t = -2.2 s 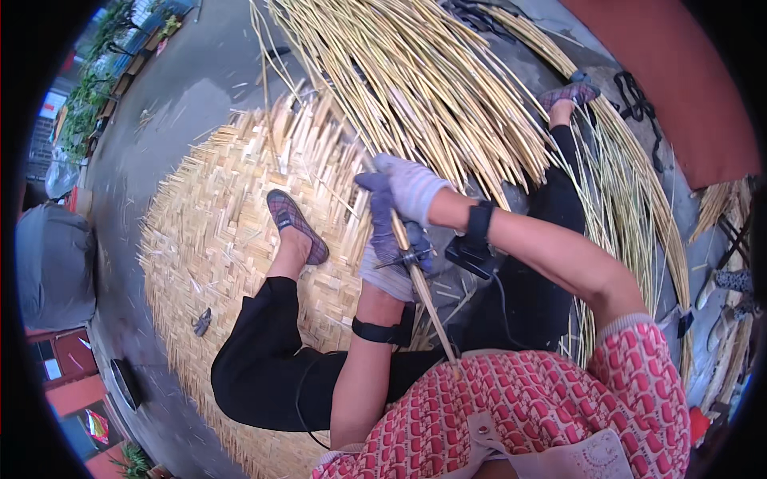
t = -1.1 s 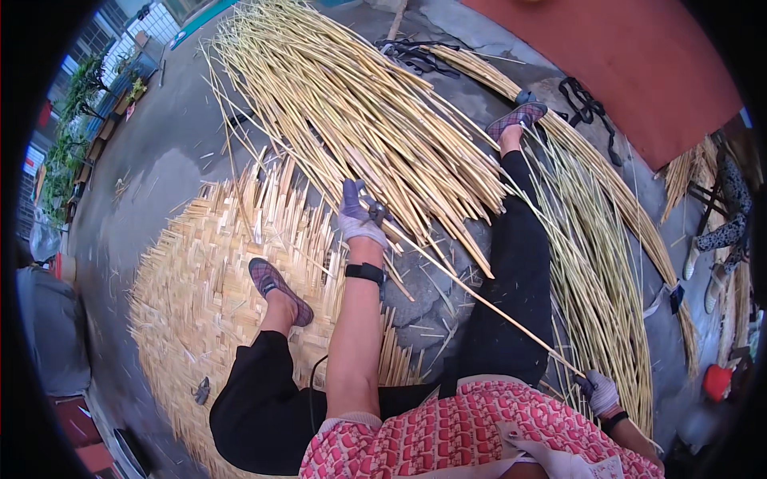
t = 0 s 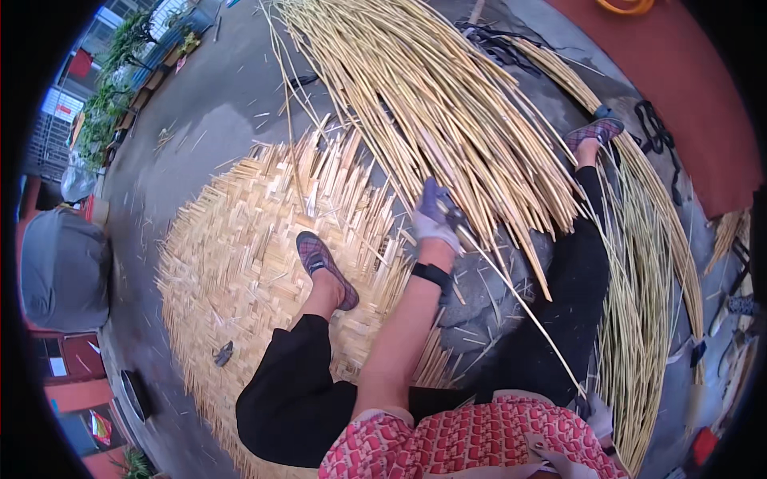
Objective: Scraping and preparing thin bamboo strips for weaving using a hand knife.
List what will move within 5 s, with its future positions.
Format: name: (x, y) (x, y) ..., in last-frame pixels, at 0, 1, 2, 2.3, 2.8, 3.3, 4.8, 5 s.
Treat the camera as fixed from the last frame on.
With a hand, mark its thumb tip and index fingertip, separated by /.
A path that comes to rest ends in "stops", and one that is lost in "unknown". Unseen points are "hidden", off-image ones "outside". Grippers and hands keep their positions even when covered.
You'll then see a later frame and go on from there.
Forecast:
small metal hand knife: (453, 216) (325, 152) (464, 200) (511, 321) (507, 398) (449, 294) (513, 265) (528, 281)
long thin bamboo strip: hidden (311, 84) (398, 105) (452, 225) (450, 253) (414, 239) (532, 309) (545, 321)
left hand: (435, 186)/(439, 191) (329, 126)/(324, 146) (474, 148)/(461, 160) (527, 283)/(520, 292) (494, 341)/(508, 360) (426, 255)/(450, 268) (500, 236)/(501, 238) (505, 242)/(510, 241)
right hand: (581, 399)/(584, 397) (627, 209)/(627, 210) (638, 329)/(637, 325) (643, 284)/(643, 267) (408, 197)/(407, 196) (457, 276)/(459, 267) (585, 415)/(591, 411) (578, 408)/(582, 411)

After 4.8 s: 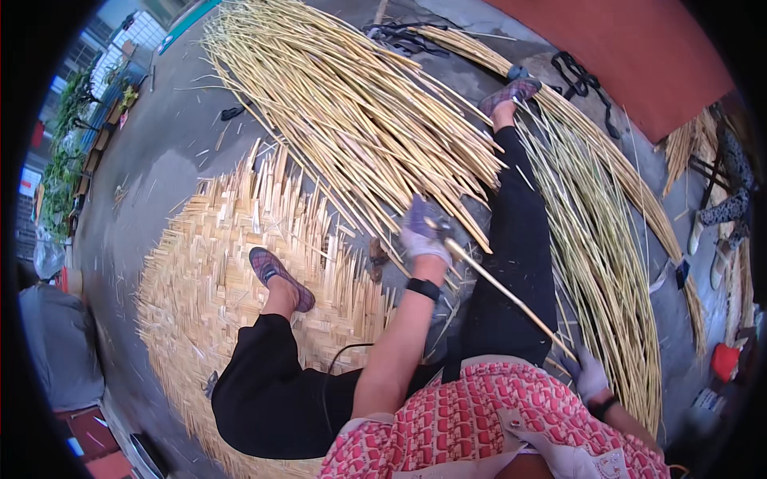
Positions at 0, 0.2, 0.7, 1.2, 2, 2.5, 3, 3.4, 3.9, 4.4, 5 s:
small metal hand knife: (441, 228) (458, 238) (407, 219) (434, 272) (421, 346) (419, 342) (355, 213) (313, 170) (370, 192) (418, 172) (476, 227)
long thin bamboo strip: (473, 265) (490, 273) (490, 279) hidden hidden hidden hidden hidden hidden hidden hidden
long thin bamboo strip: hidden hidden hidden hidden (335, 210) (332, 199) (300, 183) (351, 195) (446, 247) (492, 257) hidden
left hand: (420, 204)/(424, 206) (425, 206)/(430, 205) (388, 198)/(395, 202) (431, 253)/(429, 258) (374, 299)/(415, 313) (371, 287)/(407, 299) (322, 181)/(344, 194) (284, 150)/(297, 161) (363, 167)/(374, 177) (396, 147)/(399, 154) (482, 190)/(476, 198)
right hand: (569, 358)/(575, 354) (559, 354)/(565, 355) (578, 360)/(582, 366) (602, 273)/(609, 257) (288, 154)/(295, 150) (290, 137)/(298, 133) (380, 259)/(389, 249) (597, 344)/(611, 345) (586, 364)/(595, 368) (588, 368)/(590, 372) (582, 233)/(583, 221)

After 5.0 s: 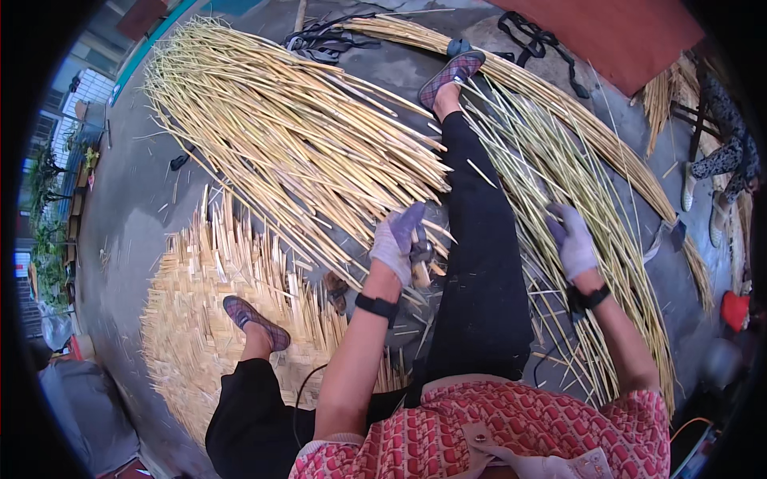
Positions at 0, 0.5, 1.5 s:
small metal hand knife: (421, 251) (408, 392) (305, 235)
long thin bamboo strip: (348, 192) (303, 278) (339, 252)
left hand: (421, 209)/(417, 218) (359, 338)/(398, 352) (273, 221)/(287, 217)
right hand: (552, 230)/(552, 216) (239, 231)/(259, 228) (555, 350)/(564, 347)

